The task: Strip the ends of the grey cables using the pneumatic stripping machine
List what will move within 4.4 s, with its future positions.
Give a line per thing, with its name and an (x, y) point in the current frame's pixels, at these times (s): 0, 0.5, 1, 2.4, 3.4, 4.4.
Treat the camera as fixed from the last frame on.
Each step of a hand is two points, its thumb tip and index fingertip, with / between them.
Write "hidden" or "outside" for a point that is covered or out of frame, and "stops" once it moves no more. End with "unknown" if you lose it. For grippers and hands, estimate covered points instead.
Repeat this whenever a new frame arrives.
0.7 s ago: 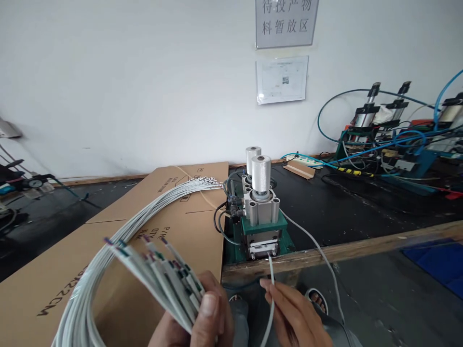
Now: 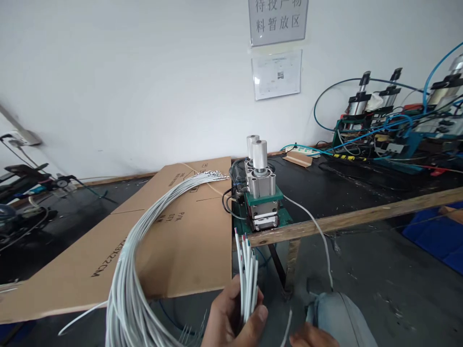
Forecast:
bundle of grey cables: hidden (129, 269) (145, 289) (135, 300) (129, 291) (129, 288)
single grey cable: hidden (272, 338) outside outside outside outside

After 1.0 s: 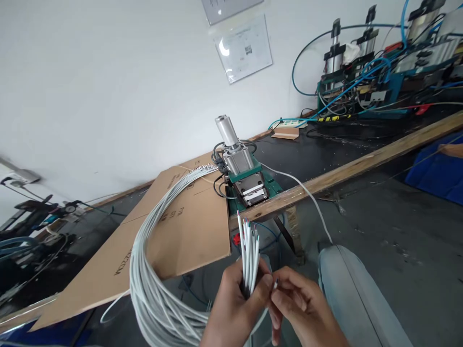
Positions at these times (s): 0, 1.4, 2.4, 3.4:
bundle of grey cables: (140, 265) (134, 275) (133, 272) (134, 271)
single grey cable: (263, 314) (264, 332) (264, 322) (266, 321)
left hand: (279, 272)/(273, 288) (276, 288)/(267, 304) (268, 287)/(265, 289) (269, 287)/(266, 291)
right hand: (273, 293)/(265, 303) (270, 296)/(274, 313) (266, 292)/(271, 309) (263, 290)/(270, 311)

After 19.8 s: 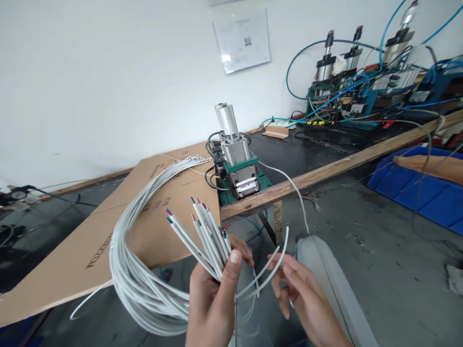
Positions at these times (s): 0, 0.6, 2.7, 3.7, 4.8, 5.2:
bundle of grey cables: (121, 253) (127, 248) (98, 276) (57, 249) (104, 230) (104, 231)
single grey cable: hidden hidden (206, 261) (211, 197) (242, 234) (242, 235)
left hand: (238, 244)/(248, 263) (253, 245)/(252, 258) (203, 264)/(204, 270) (212, 196)/(212, 207) (242, 204)/(244, 211) (244, 206)/(245, 213)

